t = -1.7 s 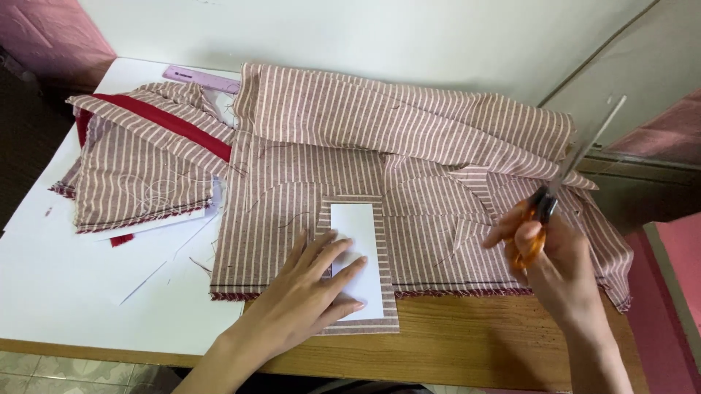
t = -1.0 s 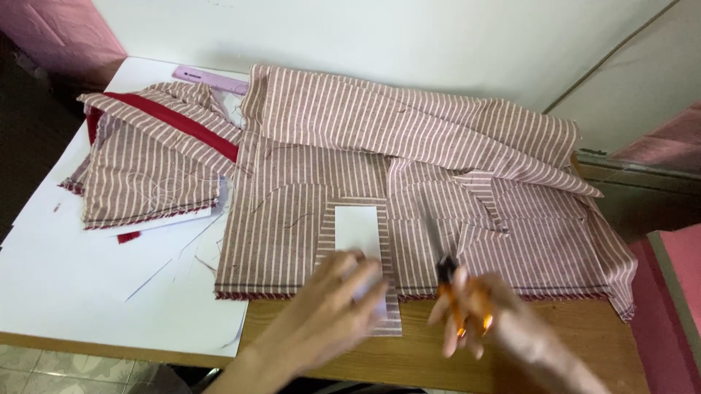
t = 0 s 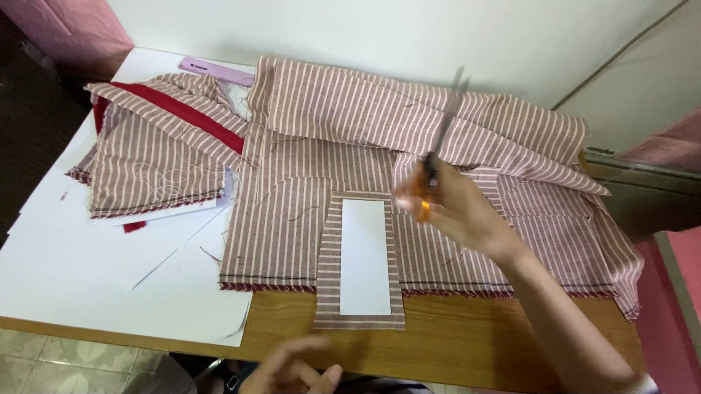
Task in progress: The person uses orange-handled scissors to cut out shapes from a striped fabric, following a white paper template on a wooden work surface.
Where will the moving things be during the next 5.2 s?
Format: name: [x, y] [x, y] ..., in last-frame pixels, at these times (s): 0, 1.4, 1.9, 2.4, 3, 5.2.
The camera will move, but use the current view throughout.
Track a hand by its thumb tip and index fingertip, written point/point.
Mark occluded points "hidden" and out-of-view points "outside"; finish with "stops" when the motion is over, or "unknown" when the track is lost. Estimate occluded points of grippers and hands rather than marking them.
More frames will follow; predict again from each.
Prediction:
orange-handled scissors: [432, 166] [373, 203] [577, 135] [547, 222] [467, 274] hidden
white paper template: [365, 257] [379, 267] [408, 208] [423, 188] [365, 222] [362, 218]
small rectangular striped fabric piece: [360, 262] [370, 272] [405, 201] [427, 184] [370, 221] [366, 217]
left hand: [337, 369]/[314, 327] [353, 305]/[306, 252] [299, 251]/[352, 217] [390, 162]/[382, 138] [361, 188]/[368, 163] [371, 281]/[387, 270]
right hand: [404, 203]/[407, 201] [393, 227]/[384, 208] [489, 191]/[507, 158] [464, 221]/[499, 214] [416, 286]/[413, 278] unknown

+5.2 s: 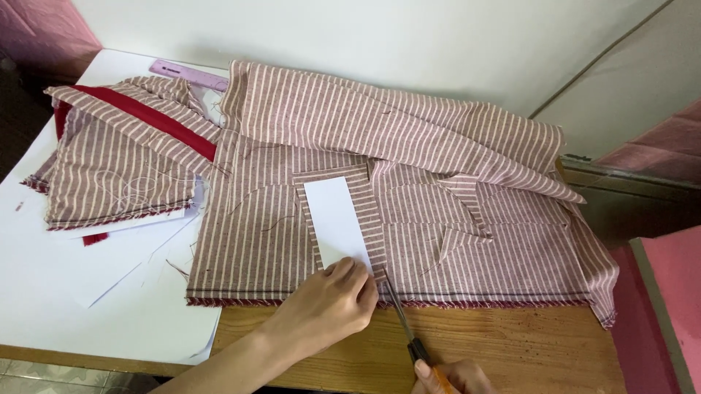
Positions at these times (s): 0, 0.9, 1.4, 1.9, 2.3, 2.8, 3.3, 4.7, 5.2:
orange-handled scissors: hidden [416, 339] [415, 339] [412, 334] [413, 335] [419, 335] [412, 321] [401, 298] [399, 296]

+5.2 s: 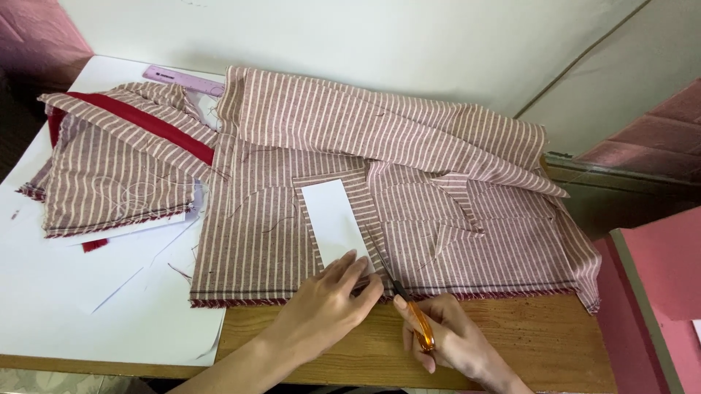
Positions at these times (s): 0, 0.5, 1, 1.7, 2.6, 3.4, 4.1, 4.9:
orange-handled scissors: [400, 290] [400, 292] [399, 292] [400, 295] [395, 284] [392, 278] [389, 271] [384, 262]
right hand: [394, 302]/[407, 354] [393, 307]/[407, 358] [393, 307]/[406, 355] [395, 314]/[409, 358] [391, 305]/[403, 346] [391, 296]/[403, 336] [386, 284]/[396, 326] [379, 273]/[388, 315]

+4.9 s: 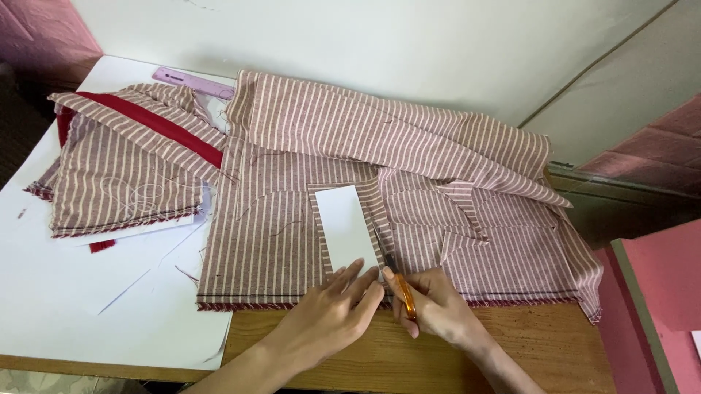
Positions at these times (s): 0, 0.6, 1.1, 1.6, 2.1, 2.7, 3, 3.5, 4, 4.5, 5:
orange-handled scissors: [392, 267] [400, 279] [403, 285] [401, 277] [403, 273] [408, 283] [409, 284] [455, 310] [454, 245] [491, 218] [680, 66]
white paper template: [346, 233] [356, 253] [360, 266] [362, 272] [365, 281] [366, 285] [367, 288] [362, 283] [359, 285] [362, 292] [363, 270]
small rectangular striped fabric piece: [349, 233] [359, 254] [363, 266] [366, 273] [367, 282] [367, 286] [369, 289] [383, 289] [379, 293] [375, 281] [375, 281]
striped fabric scraps: [464, 210] [464, 210] [464, 210] [464, 210] [464, 210] [464, 210] [464, 210] [464, 210] [464, 210] [476, 218] [591, 102]
left hand: [356, 299]/[379, 284] [381, 325]/[394, 305] [391, 346]/[400, 322] [398, 364]/[399, 338] [404, 379]/[402, 348] outside/[405, 349] outside/[405, 355] [402, 384]/[401, 347] [389, 377]/[384, 343] [357, 330]/[357, 299] [415, 132]/[405, 103]
right hand: [388, 278]/[395, 320] [401, 299]/[408, 339] [399, 302]/[410, 342] [399, 295]/[407, 333] [402, 286]/[414, 332] [405, 298]/[423, 348] [407, 299]/[423, 344] [461, 299]/[450, 338] [435, 241]/[444, 240] [490, 241]/[491, 233] [600, 116]/[626, 97]

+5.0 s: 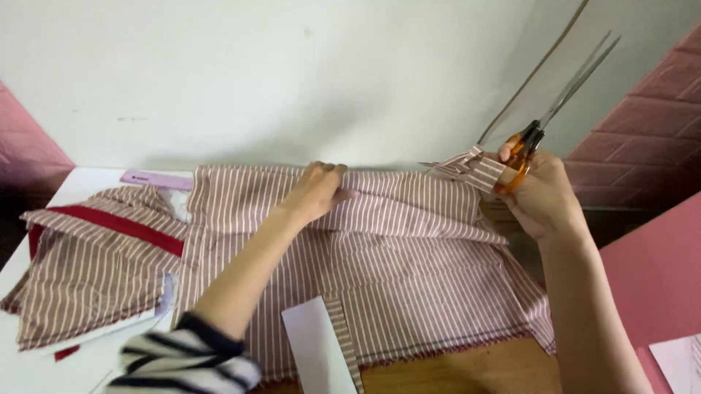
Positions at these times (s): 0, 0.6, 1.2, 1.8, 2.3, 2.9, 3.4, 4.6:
orange-handled scissors: [533, 134] [430, 133] [455, 290] [434, 307] stops
white paper template: [318, 352] [318, 352] [318, 352] [332, 380] [323, 364] [311, 340] [297, 348] [263, 141]
small rectangular striped fabric piece: [344, 345] [344, 345] [344, 345] [340, 370] [333, 351] [321, 331] [314, 338] [318, 354]
striped fabric scraps: [473, 170] [406, 155] hidden hidden hidden hidden hidden hidden
left hand: [354, 201]/[344, 177] [333, 256]/[348, 247] [321, 273]/[309, 265] [326, 356]/[310, 295] [299, 316]/[303, 306] [260, 329]/[249, 353] [250, 342]/[251, 354] [259, 376]/[260, 342]
right hand: [493, 174]/[503, 160] [422, 164]/[422, 149] [454, 296]/[443, 289] [364, 350]/[366, 346] [341, 385]/[333, 346] [362, 339]/[359, 313] [355, 335]/[355, 338] [308, 141]/[310, 136]

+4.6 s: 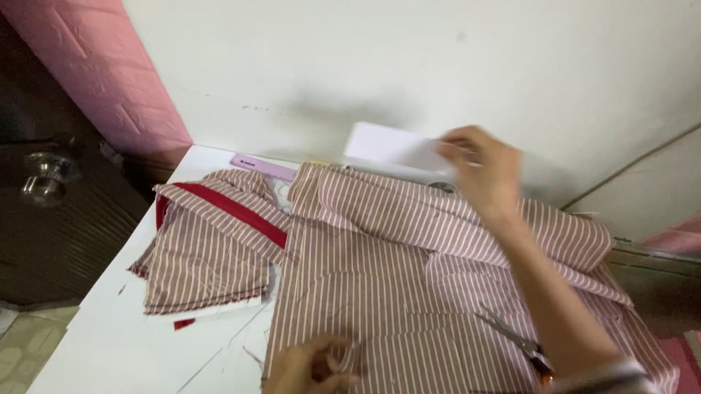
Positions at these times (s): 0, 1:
white paper template: [400, 149] [260, 176]
left hand: [355, 383]/[352, 345] [354, 363]/[344, 362]
right hand: [438, 152]/[441, 147] [379, 322]/[369, 294]

